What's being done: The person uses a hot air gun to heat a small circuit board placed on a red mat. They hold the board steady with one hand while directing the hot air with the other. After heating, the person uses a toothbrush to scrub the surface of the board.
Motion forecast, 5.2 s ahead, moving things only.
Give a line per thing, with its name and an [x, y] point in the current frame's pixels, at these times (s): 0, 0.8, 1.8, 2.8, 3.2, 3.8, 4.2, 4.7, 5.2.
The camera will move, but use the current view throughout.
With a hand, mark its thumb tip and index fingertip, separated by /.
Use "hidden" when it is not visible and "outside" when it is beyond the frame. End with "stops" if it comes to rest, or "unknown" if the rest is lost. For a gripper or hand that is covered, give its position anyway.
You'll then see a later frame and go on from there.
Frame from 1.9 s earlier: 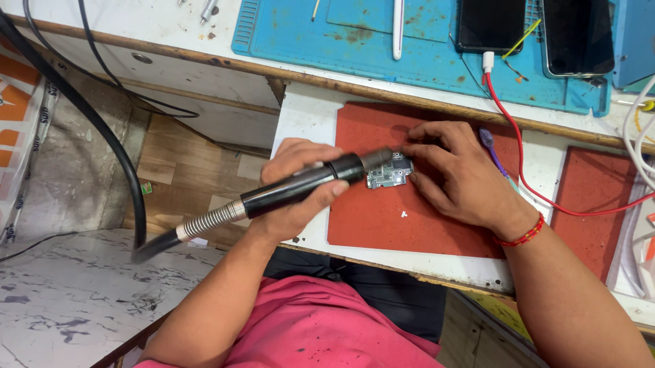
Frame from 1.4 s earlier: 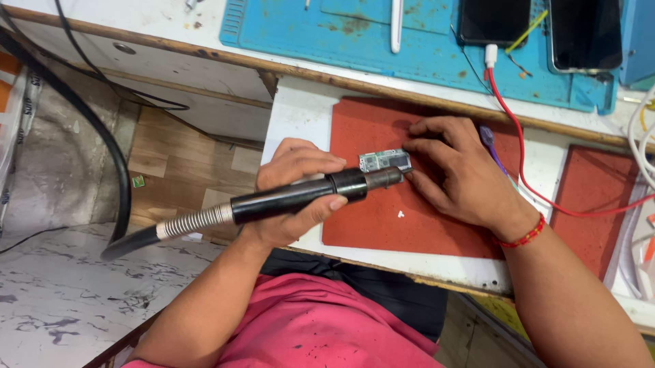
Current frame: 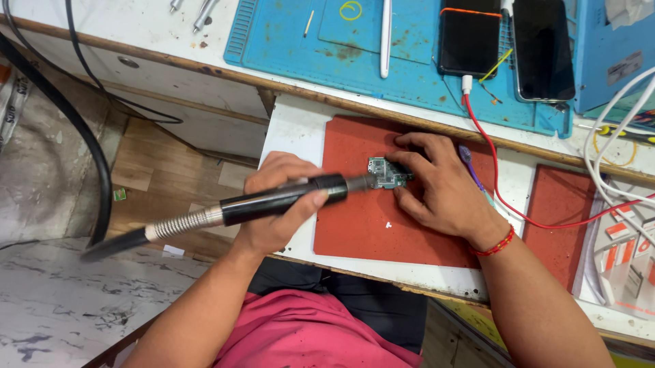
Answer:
left hand: [323, 196]/[320, 180] [320, 188]/[314, 170] [316, 204]/[314, 183] [324, 213]/[320, 186] [323, 210]/[319, 183] [318, 188]/[306, 166] [321, 201]/[314, 181] [322, 201]/[311, 176] [317, 192]/[307, 167]

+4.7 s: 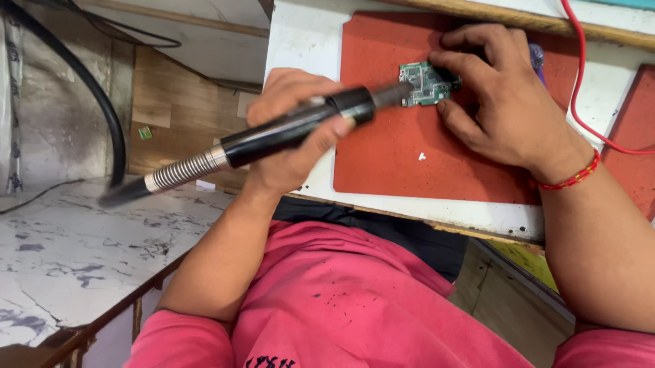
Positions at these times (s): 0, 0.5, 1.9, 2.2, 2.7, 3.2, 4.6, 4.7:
small green circuit board: [429, 83] [429, 80] [413, 97] [411, 98] [415, 89] [422, 86] [431, 82] [433, 82]
left hand: [350, 124]/[336, 93] [345, 112]/[330, 81] [358, 132]/[347, 91] [347, 116]/[337, 86] [352, 134]/[346, 100] [343, 117]/[331, 87] [351, 124]/[342, 94] [355, 125]/[340, 90]
right hand: [447, 107]/[436, 56] [452, 96]/[435, 48] [441, 108]/[431, 70] [439, 106]/[433, 69] [444, 100]/[443, 63] [450, 97]/[447, 59] [446, 106]/[437, 58] [445, 107]/[438, 58]

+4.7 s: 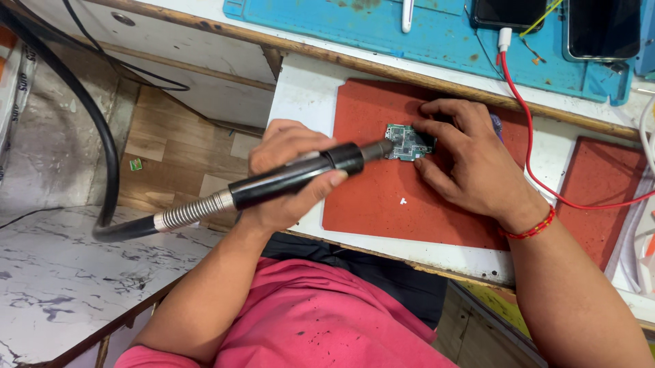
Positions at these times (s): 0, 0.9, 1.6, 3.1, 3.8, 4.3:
right hand: [421, 164]/[415, 123] [419, 164]/[413, 123] [419, 164]/[411, 123] [423, 164]/[414, 122] [430, 165]/[421, 122] [438, 175]/[448, 134]

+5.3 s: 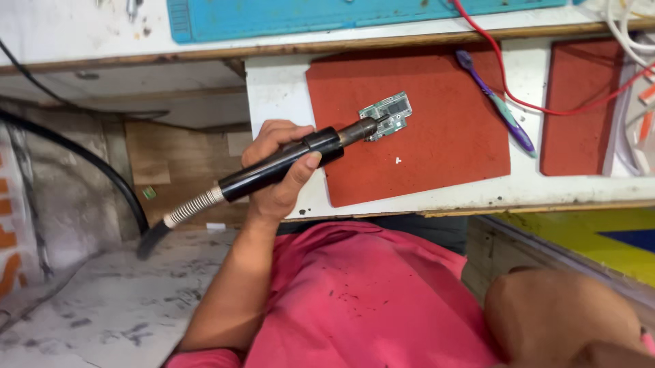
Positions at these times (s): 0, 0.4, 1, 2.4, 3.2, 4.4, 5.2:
black hot air gun: [281, 166] [269, 168] [266, 170] [269, 157] [273, 173] [257, 176] [270, 163]
small green circuit board: [386, 116] [386, 116] [386, 116] [360, 132] [356, 131] stops
left hand: [319, 157]/[310, 134] [309, 159]/[300, 140] [306, 164]/[300, 139] [305, 146]/[293, 127] [312, 168]/[301, 147] [300, 176]/[293, 149] [310, 157]/[297, 132]
right hand: [426, 346]/[410, 305] [436, 296]/[431, 265] [410, 134]/[410, 109] [390, 129]/[388, 104] [383, 134]/[379, 106] stops

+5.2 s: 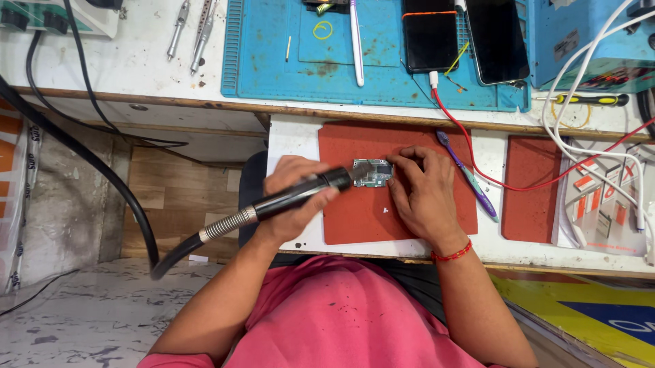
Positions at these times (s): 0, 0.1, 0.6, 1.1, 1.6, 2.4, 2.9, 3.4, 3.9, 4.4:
small green circuit board: [372, 173] [373, 173] [375, 173] [387, 164] [386, 167] [386, 168] [386, 170] [386, 167] [383, 170] [376, 171]
left hand: [335, 193]/[327, 172] [342, 204]/[334, 179] [333, 185]/[322, 166] [333, 189]/[323, 167] [339, 203]/[332, 179] [332, 182]/[322, 167] [322, 178]/[310, 166] [329, 179]/[319, 166] [334, 191]/[325, 169] [340, 203]/[332, 178]
right hand: [394, 180]/[391, 157] [394, 180]/[391, 157] [395, 181]/[394, 159] [403, 185]/[395, 153] [400, 184]/[395, 152] [398, 183]/[392, 153] [406, 179]/[409, 152] [408, 172]/[402, 147] [402, 179]/[398, 155] [393, 180]/[393, 157]

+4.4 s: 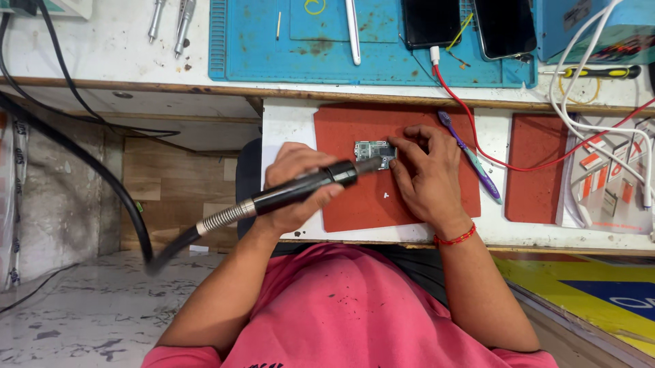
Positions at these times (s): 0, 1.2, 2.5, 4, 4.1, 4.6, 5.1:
black hot air gun: [305, 188] [308, 190] [297, 169] [299, 178] [299, 179] [303, 186] [299, 177]
left hand: [339, 190]/[330, 165] [344, 192]/[333, 163] [332, 174]/[324, 160] [333, 174]/[323, 155] [332, 170]/[321, 153] [337, 181]/[329, 161] [335, 175]/[324, 155]
right hand: [393, 165]/[392, 141] [395, 162]/[393, 139] [400, 162]/[399, 138] [403, 156]/[401, 133] stops

